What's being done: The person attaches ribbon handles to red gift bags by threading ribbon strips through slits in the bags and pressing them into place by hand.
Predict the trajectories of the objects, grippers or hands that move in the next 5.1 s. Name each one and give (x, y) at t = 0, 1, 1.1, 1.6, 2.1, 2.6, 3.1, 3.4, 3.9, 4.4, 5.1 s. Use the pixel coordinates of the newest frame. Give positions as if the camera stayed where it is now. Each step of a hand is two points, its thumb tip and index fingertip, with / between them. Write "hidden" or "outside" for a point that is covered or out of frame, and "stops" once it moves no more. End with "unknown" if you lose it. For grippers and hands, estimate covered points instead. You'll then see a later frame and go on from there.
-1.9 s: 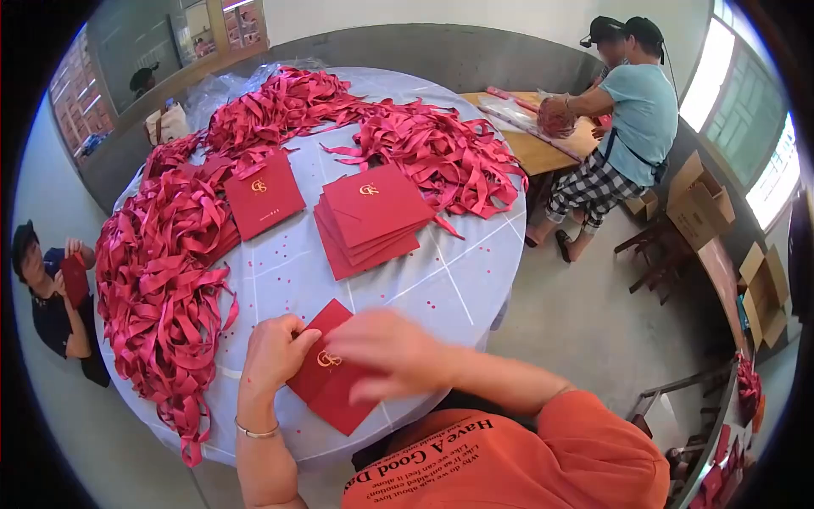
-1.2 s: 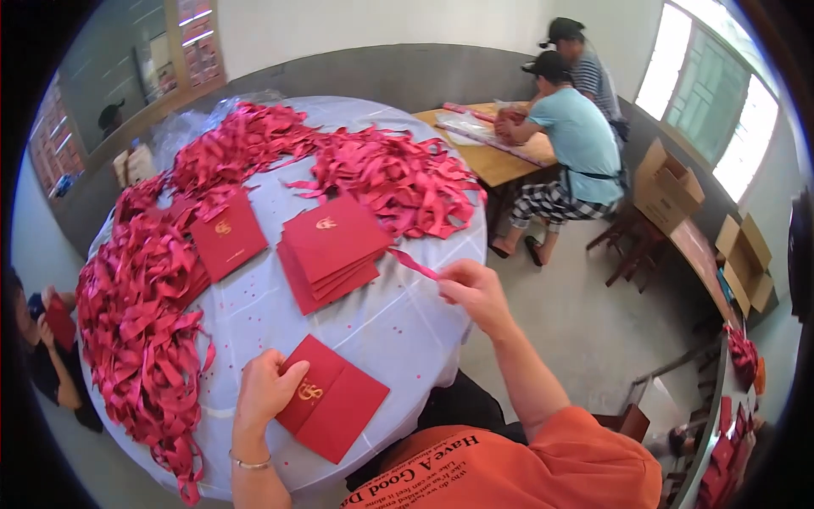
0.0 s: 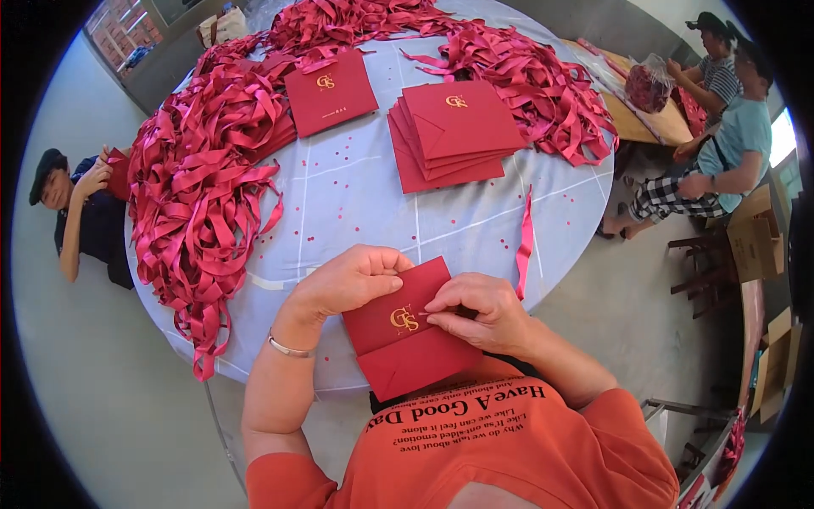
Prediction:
red gift bag with gold logo: (410, 328) (418, 342) (417, 342) (418, 343) (414, 348) (423, 359) (426, 360) (421, 351) (422, 347) (422, 350) (437, 344)
pink satin ribbon strip: (523, 265) (529, 264) (529, 263) (529, 270) (521, 274) (511, 311) (502, 312) (498, 310) (490, 312) (517, 326) (438, 274)
left hand: (398, 284)/(416, 279) (417, 306)/(430, 298) (416, 305)/(427, 298) (416, 305)/(428, 301) (422, 302)/(436, 298) (423, 325)/(421, 318) (428, 331)/(425, 328) (420, 314)/(420, 309) (424, 306)/(428, 292) (425, 299)/(417, 290) (426, 296)/(428, 289)
right hand: (434, 318)/(431, 307) (456, 313)/(453, 304) (456, 311)/(455, 304) (452, 309)/(452, 303) (431, 301)/(434, 295) (444, 304)/(432, 296) (435, 297)/(417, 281) (441, 229)/(437, 214) (507, 316)/(506, 301) (582, 359)/(556, 331) (450, 286)/(441, 277)

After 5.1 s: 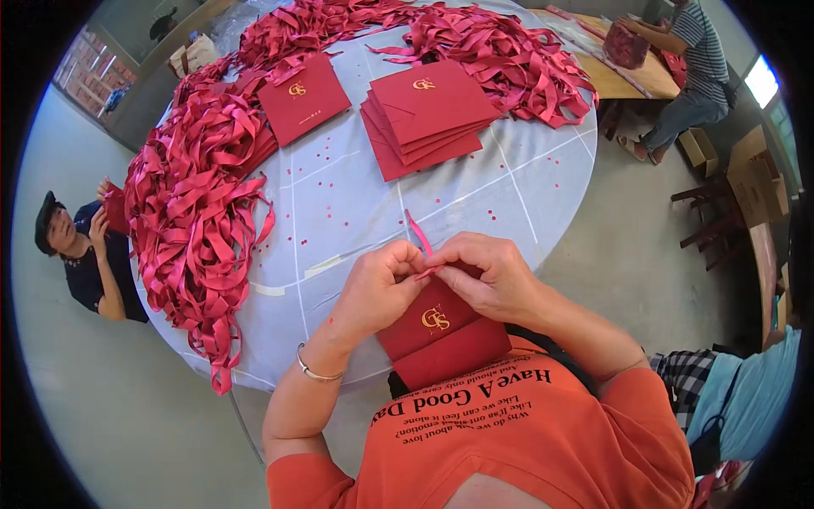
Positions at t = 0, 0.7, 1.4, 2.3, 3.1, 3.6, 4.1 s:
red gift bag with gold logo: (440, 326) (440, 331) (458, 322) (457, 329) (456, 321) (455, 322) (448, 326)
pink satin ribbon strip: (424, 255) (427, 261) (440, 244) stops
left hand: (422, 280)/(423, 272) (392, 298)/(407, 277) (402, 299)/(416, 299) (403, 307)/(416, 307) stops
right hand: (442, 266)/(431, 258) (438, 289)/(435, 279) (460, 271)/(448, 262) (448, 299)/(449, 293) (451, 313)/(443, 307) (447, 310)/(441, 302) (438, 311)/(440, 310)

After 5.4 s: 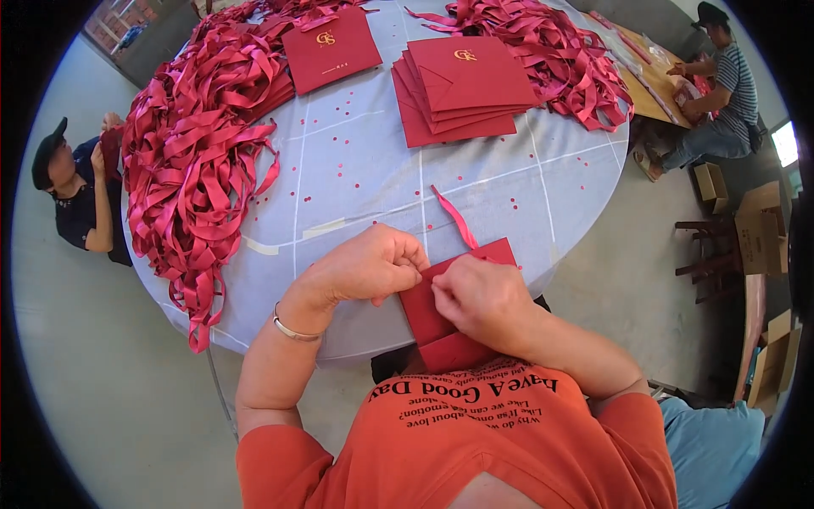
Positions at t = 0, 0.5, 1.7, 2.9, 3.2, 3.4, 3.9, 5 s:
red gift bag with gold logo: (458, 310) (457, 310) (459, 304) (483, 316) (479, 317) (481, 314) (446, 308) (378, 248)
pink satin ribbon strip: (463, 229) (465, 231) (469, 233) (495, 342) (490, 337) (490, 320) (457, 294) (434, 247)
left hand: (411, 279)/(421, 282) (420, 283)/(426, 284) (423, 274)/(428, 280) (432, 303)/(419, 290) (430, 299)/(415, 284) (430, 301)/(417, 287) (406, 256)/(412, 254) (382, 217)/(391, 188)
right hand: (440, 284)/(449, 280) (453, 289)/(460, 282) (443, 289)/(454, 292) (438, 291)/(421, 278) (435, 293)/(416, 274) (428, 236)/(415, 206) (473, 212)/(469, 194) (480, 213)/(478, 207)

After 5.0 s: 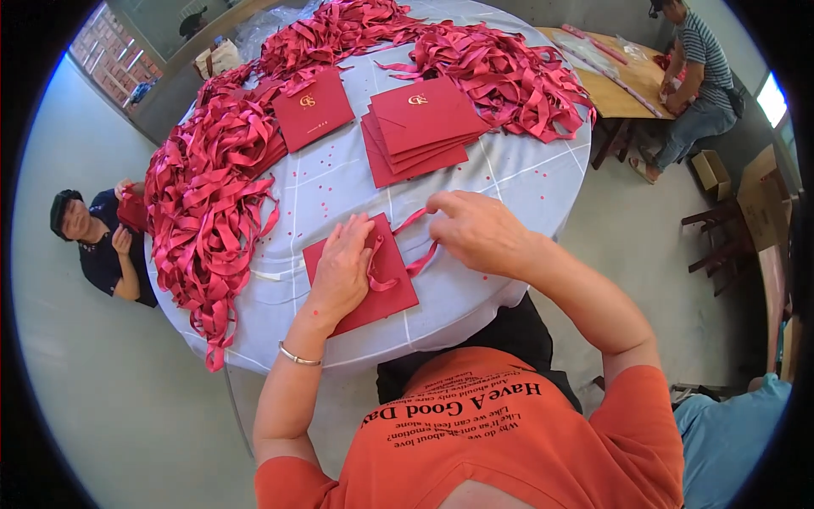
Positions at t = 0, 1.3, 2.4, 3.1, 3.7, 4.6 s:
left hand: (365, 250)/(369, 224) (367, 253)/(372, 224) (377, 288)/(376, 227) (378, 248)/(368, 219) stops
right hand: (444, 236)/(442, 231) (454, 241)/(452, 234) (451, 243)/(453, 232) (456, 238)/(460, 227) (455, 231)/(457, 227) (466, 234)/(467, 237)

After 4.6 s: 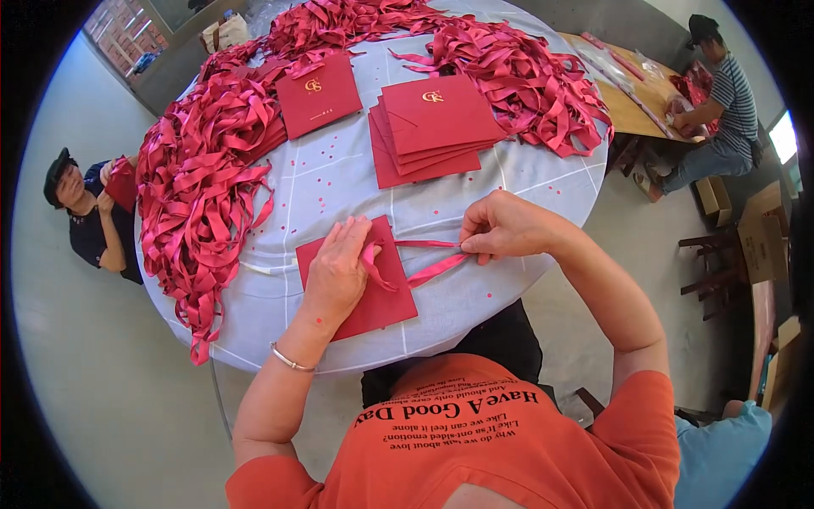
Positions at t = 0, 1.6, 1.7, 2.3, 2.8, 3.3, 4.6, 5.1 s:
red gift bag with gold logo: (357, 280) (359, 278) (358, 279) (363, 271) (352, 282) (355, 317) (416, 298) (414, 302)
pink satin ribbon strip: (417, 276) (403, 270) (402, 270) (409, 260) (409, 266) (373, 316) (416, 204) (395, 206)
left hand: (375, 248)/(367, 220) (369, 255)/(368, 222) (369, 255)/(368, 222) (375, 246)/(371, 215) (351, 255)/(351, 237) (351, 339)/(339, 306) (399, 267)/(388, 250) (392, 266)/(379, 256)
right hand: (469, 247)/(471, 249) (477, 227)/(480, 230) (477, 227)/(480, 230) (482, 226)/(484, 231) (461, 228)/(459, 229) (393, 291)/(392, 282) (535, 139)/(550, 135) (533, 152)/(539, 137)

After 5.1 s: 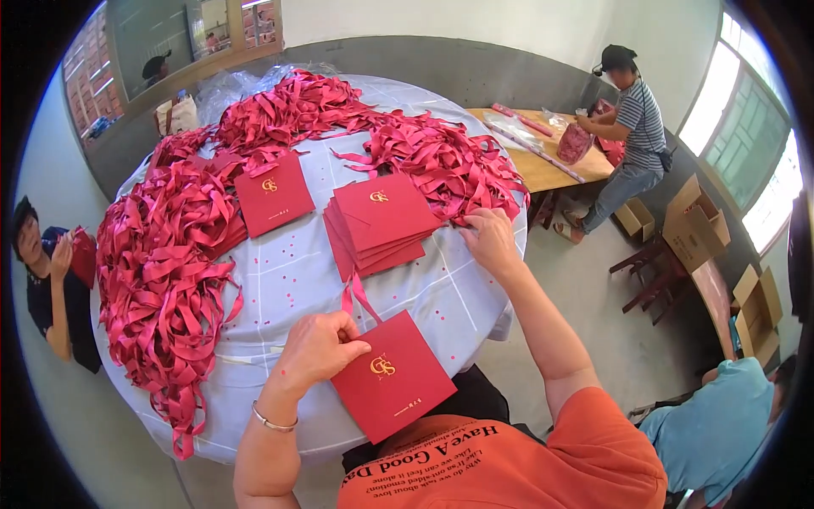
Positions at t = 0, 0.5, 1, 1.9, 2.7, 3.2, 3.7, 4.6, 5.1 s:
red gift bag with gold logo: (388, 375) (367, 361) (368, 363) (378, 374) (374, 377) (374, 382) (376, 385) (376, 390) (382, 387)
pink satin ribbon strip: (359, 296) (328, 287) (333, 289) (341, 291) (343, 293) (345, 296) (346, 304) stops
pink satin ribbon strip: (463, 223) (460, 270) (464, 283) (456, 295) (456, 299) (454, 300) (453, 300) (453, 307) (467, 298)
left hand: (364, 348)/(350, 341) (342, 329)/(329, 327) (344, 327)/(333, 326) (356, 332)/(361, 315) (352, 334)/(355, 313) (357, 340)/(359, 323) (360, 347)/(363, 338) (363, 346)/(366, 338) (366, 346)/(369, 334)
right hand: (463, 233)/(466, 219) (461, 300)/(467, 296) (481, 244)/(498, 254) (392, 349)/(387, 336) (387, 360)/(381, 351) (391, 352)/(389, 340) (391, 350)/(386, 341) (381, 345)/(385, 338) (382, 339)/(386, 331)

